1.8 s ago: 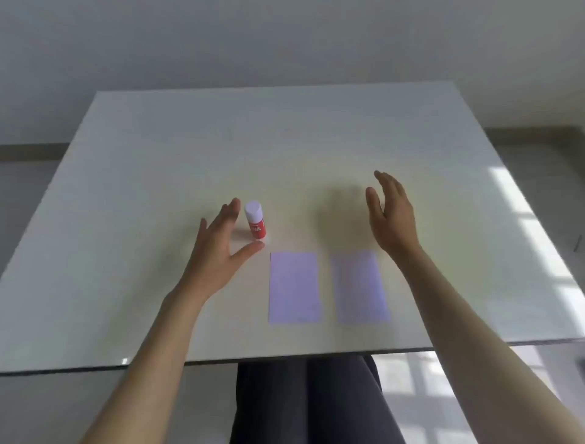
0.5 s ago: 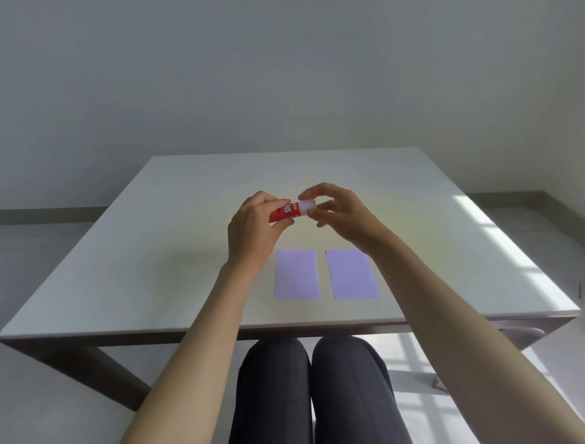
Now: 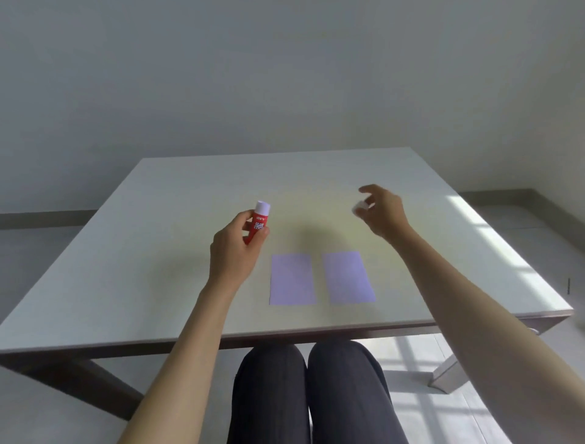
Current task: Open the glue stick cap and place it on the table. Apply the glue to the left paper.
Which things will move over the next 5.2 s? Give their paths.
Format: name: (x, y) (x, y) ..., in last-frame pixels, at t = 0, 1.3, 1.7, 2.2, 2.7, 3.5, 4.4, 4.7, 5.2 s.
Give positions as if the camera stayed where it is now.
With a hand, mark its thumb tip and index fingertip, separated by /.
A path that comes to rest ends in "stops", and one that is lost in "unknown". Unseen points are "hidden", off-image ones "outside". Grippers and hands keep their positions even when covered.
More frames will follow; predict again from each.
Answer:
red glue stick: (257, 224) (298, 218) (300, 223) (313, 236) (287, 274) (303, 272) (324, 281) (333, 263) (303, 265)
white glue stick cap: (360, 210) (365, 231) stops
left hand: (265, 225)/(260, 215) (303, 214)/(299, 205) (301, 221)/(300, 210) (276, 285)/(274, 245) (281, 291)/(275, 245) (280, 291)/(277, 248) (280, 293)/(276, 248) (280, 292)/(280, 252) (275, 275)/(275, 245)
right hand: (361, 206)/(360, 193) (320, 216)/(305, 240) (328, 215)/(311, 248) (316, 231)/(316, 235) (279, 276)/(281, 272) (296, 274)/(298, 270) (319, 281)/(323, 280) (335, 258)/(333, 258) (308, 267)/(304, 266)

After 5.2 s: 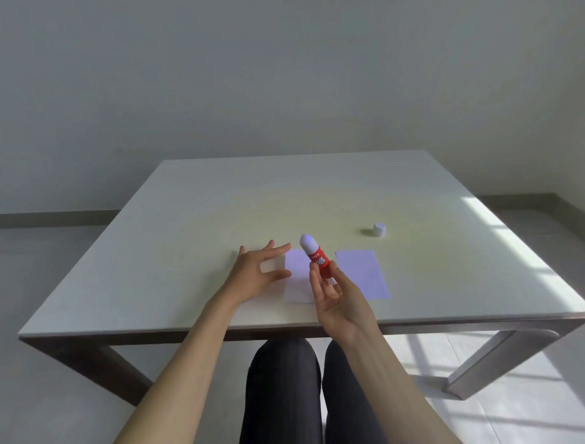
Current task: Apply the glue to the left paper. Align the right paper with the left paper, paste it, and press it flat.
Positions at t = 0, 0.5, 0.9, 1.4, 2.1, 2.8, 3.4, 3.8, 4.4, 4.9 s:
red glue stick: (319, 260) (325, 258) (279, 217) (268, 224) stops
purple paper with handwritten marks: (303, 276) (303, 276) (303, 276) (300, 282) (340, 244) (364, 262) (365, 270) (349, 272) (328, 269) (328, 269)
left hand: (291, 271)/(291, 242) (292, 256)/(294, 236) (283, 210)/(283, 224) (270, 215)/(268, 229) (326, 264)/(332, 268) (341, 271)/(343, 276) (341, 277)/(343, 283) (330, 273)/(333, 249) (318, 285)/(313, 251) (318, 286)/(313, 251)
right hand: (324, 262)/(320, 262) (331, 256)/(322, 258) (301, 280)/(307, 265) (279, 334)/(297, 309) (362, 264)/(362, 257) (381, 271)/(387, 278) (387, 284)/(389, 284) (366, 280)/(360, 263) (327, 266)/(333, 239) (305, 304)/(305, 265)

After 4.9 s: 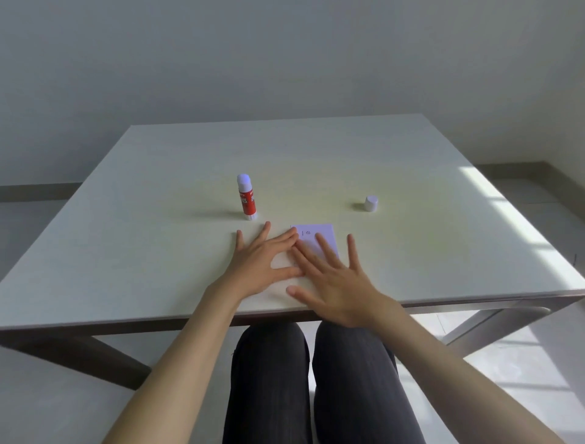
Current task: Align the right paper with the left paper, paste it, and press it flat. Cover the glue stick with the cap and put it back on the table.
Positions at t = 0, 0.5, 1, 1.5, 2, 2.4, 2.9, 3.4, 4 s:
red glue stick: (248, 198) (248, 198) (248, 198) (291, 221) (298, 221) (294, 218) (276, 220) (282, 222) (279, 229)
white glue stick cap: (371, 203) (371, 203) (371, 203) (371, 203) (371, 203) (371, 203) (350, 201) (322, 199) (303, 216)
left hand: (304, 266)/(299, 228) (302, 265)/(297, 228) (257, 210)/(226, 195) (295, 218)/(304, 215) (302, 216)/(306, 213) (298, 213)/(299, 208) (288, 215)/(280, 210) (299, 229)/(288, 213) (295, 233)/(288, 218)
right hand: (289, 288)/(290, 244) (327, 275)/(329, 231) (329, 269)/(348, 219) (312, 222)/(285, 246) (326, 227)/(295, 251) (309, 229)/(311, 227) (327, 213)/(342, 185) (320, 200)/(321, 192) (300, 218)/(304, 206)

